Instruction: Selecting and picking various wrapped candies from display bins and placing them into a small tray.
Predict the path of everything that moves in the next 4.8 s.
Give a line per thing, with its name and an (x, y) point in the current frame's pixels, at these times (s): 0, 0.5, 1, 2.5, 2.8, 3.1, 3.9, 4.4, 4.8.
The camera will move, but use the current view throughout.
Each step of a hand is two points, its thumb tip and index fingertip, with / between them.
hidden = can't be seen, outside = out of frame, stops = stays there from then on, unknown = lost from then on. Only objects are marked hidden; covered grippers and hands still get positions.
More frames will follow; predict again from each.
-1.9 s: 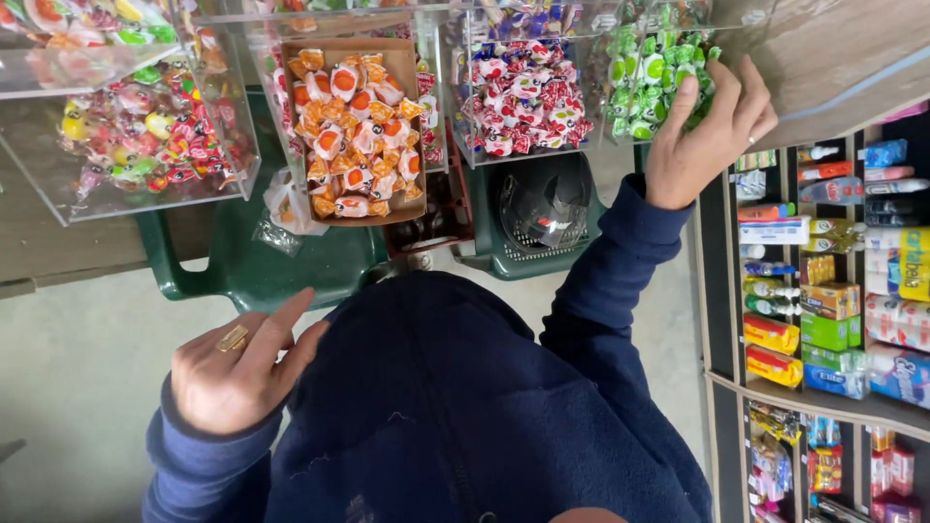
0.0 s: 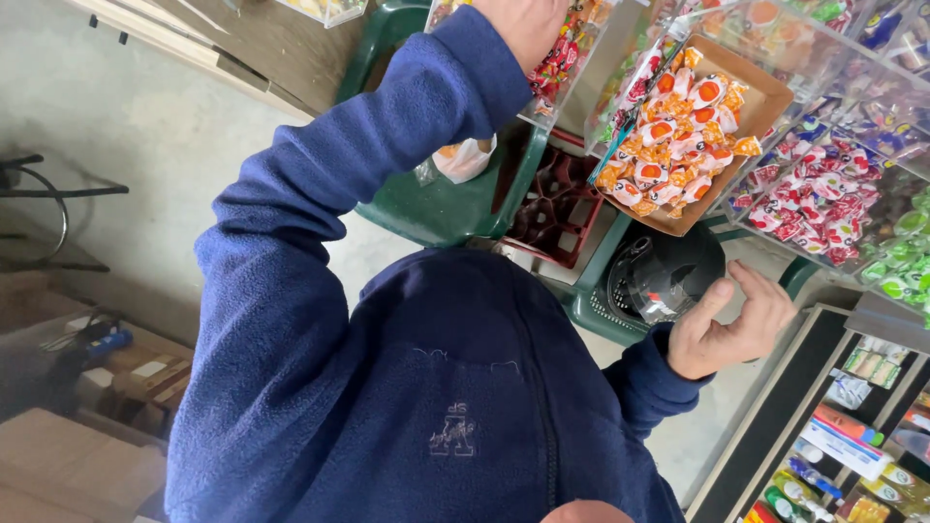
green and white wrapped candy: hidden hidden hidden (699, 308) (712, 322) outside hidden hidden hidden
right hand: (728, 274)/(734, 269) (702, 266)/(715, 264) (692, 269)/(703, 264) (674, 308)/(688, 308) (693, 314)/(714, 318) outside outside (864, 356)/(871, 335) (771, 320)/(779, 316)

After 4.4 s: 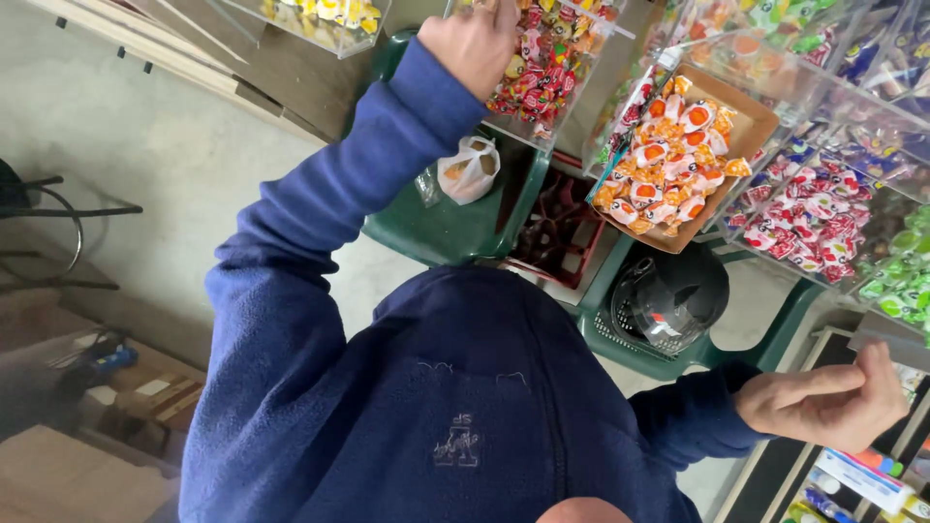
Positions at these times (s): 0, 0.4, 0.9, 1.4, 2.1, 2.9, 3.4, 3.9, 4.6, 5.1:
red and white wrapped candy: hidden hidden hidden hidden (562, 143) (846, 293) (890, 273) hidden hidden hidden
left hand: (493, 30)/outside (538, 51)/(541, 41) (725, 168)/(749, 141) (536, 43)/(548, 8) (531, 171)/(558, 145) (516, 80)/(536, 76) (515, 75)/(534, 60) (594, 298)/(633, 293) (468, 76)/(475, 57) (441, 67)/(438, 56)
right hand: (870, 369)/(878, 348) (772, 333)/(781, 328) (707, 298)/(723, 300) (688, 290)/(699, 287) (611, 268)/(629, 268) (845, 278)/(866, 297) (882, 284)/(898, 277) (599, 298)/(612, 290) (828, 263)/(877, 250) (806, 299)/(838, 299)

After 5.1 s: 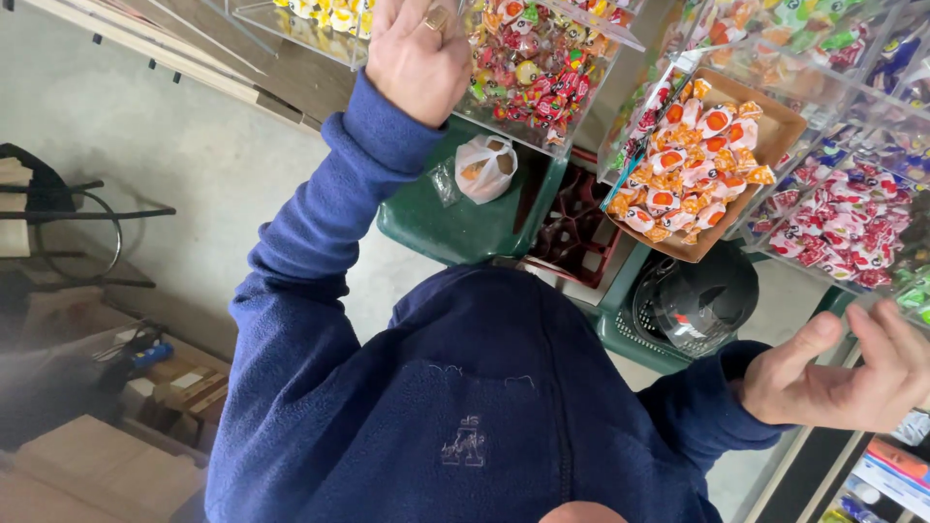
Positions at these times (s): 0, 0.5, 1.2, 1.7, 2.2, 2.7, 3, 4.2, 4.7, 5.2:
red and white wrapped candy: hidden hidden hidden hidden hidden hidden hidden (631, 241) (648, 302) hidden
left hand: (454, 65)/(452, 54) (501, 67)/(487, 55) (539, 24)/(536, 13) (526, 27)/(533, 13) (524, 30)/(522, 30) (751, 163)/(770, 145) (751, 162)/(769, 149) (593, 217)/(645, 208) (605, 311)/(647, 301) (556, 244)/(562, 233)
right hand: (829, 312)/(863, 312) (808, 317)/(837, 310) (777, 315)/(804, 309) (762, 303)/(787, 302) (744, 303)/(785, 304) (737, 293)/(771, 300) (751, 292)/(776, 301) (674, 308)/(708, 297) (655, 325)/(657, 310) outside

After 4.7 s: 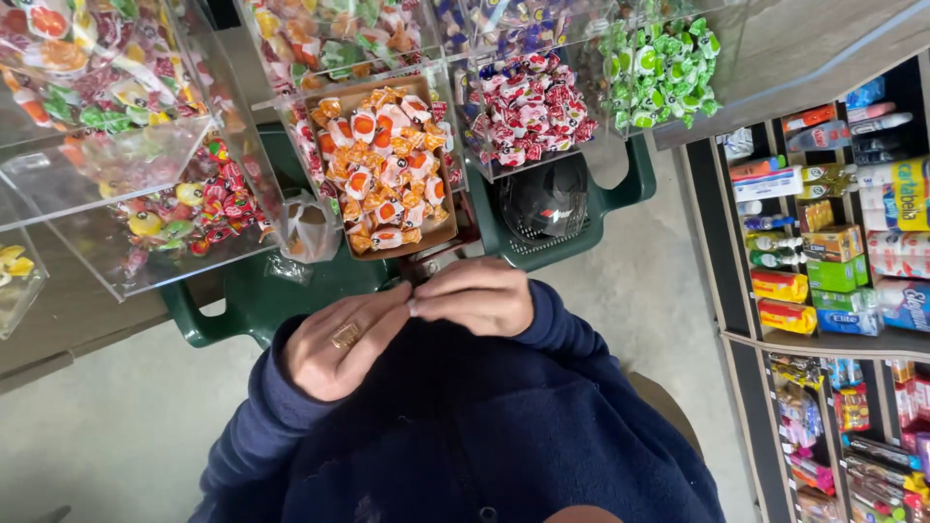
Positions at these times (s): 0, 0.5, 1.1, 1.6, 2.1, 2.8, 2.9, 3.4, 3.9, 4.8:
green and white wrapped candy: hidden hidden hidden hidden (401, 344) (539, 246) (581, 219) hidden hidden hidden
green and white wrapped candy: hidden hidden hidden hidden hidden hidden hidden (220, 258) (404, 338) hidden
left hand: (388, 341)/(402, 313) (313, 317)/(299, 311) (172, 147)/(160, 116) (137, 182)/(136, 162) (354, 370)/(351, 356) (157, 122)/(143, 90) (143, 121)/(120, 101) (206, 309)/(206, 281) (381, 335)/(387, 326) (325, 360)/(319, 353)
right hand: (438, 313)/(428, 303) (593, 116)/(622, 115) (544, 192)/(555, 182) (500, 221)/(519, 202) (391, 351)/(389, 316) (530, 245)/(552, 237) (577, 219)/(597, 213) (728, 83)/(745, 84) (449, 354)/(429, 344) (603, 185)/(624, 196)

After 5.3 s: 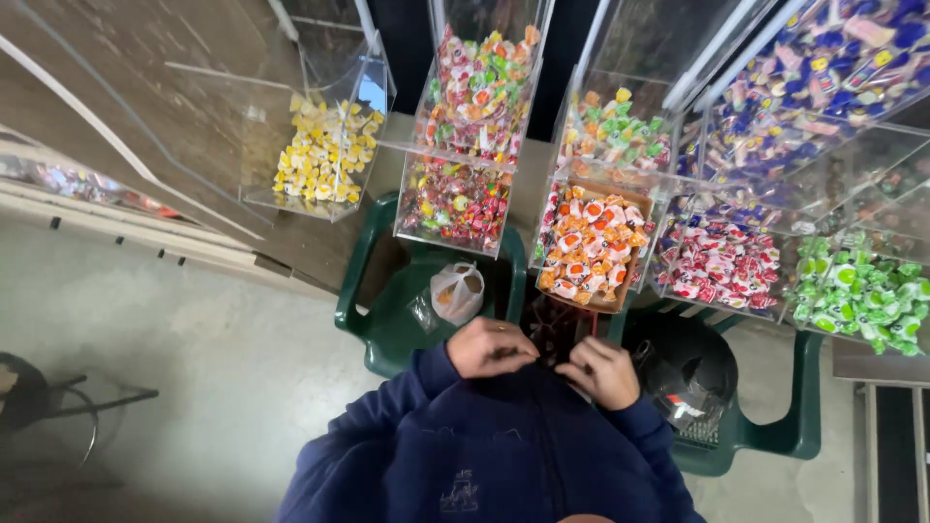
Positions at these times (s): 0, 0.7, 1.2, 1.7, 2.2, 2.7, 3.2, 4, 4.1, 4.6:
left hand: (526, 358)/(532, 351) (502, 332)/(504, 327) unknown

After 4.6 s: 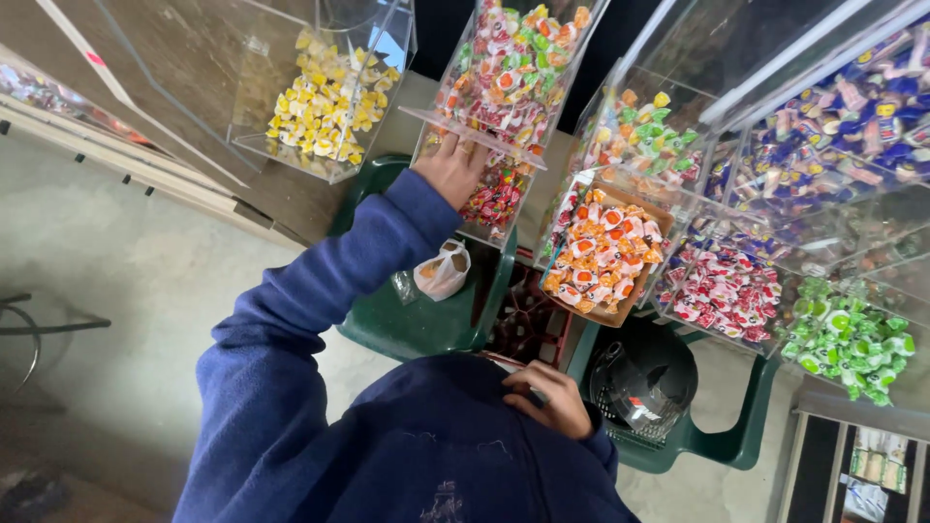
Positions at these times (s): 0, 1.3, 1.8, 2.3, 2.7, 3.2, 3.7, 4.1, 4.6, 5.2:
red and white wrapped candy: hidden hidden hidden hidden hidden (480, 192) (547, 386) (676, 368) hidden hidden
left hand: (472, 167)/(480, 143) (456, 160)/(453, 160) (357, 171)/(344, 164) (435, 185)/(441, 172) (488, 186)/(502, 167) (467, 199)/(486, 184) (541, 368)/(554, 357) (572, 391)/(593, 357) (517, 430)/(543, 394) (471, 180)/(479, 159)
right hand: (508, 399)/(509, 382) (503, 407)/(505, 388) (506, 406)/(506, 387) (505, 409)/(504, 390) (510, 409)/(512, 390) (517, 413)/(520, 393) (546, 376)/(551, 358) (681, 357)/(698, 347) (771, 321)/(792, 321) (693, 352)/(702, 349)

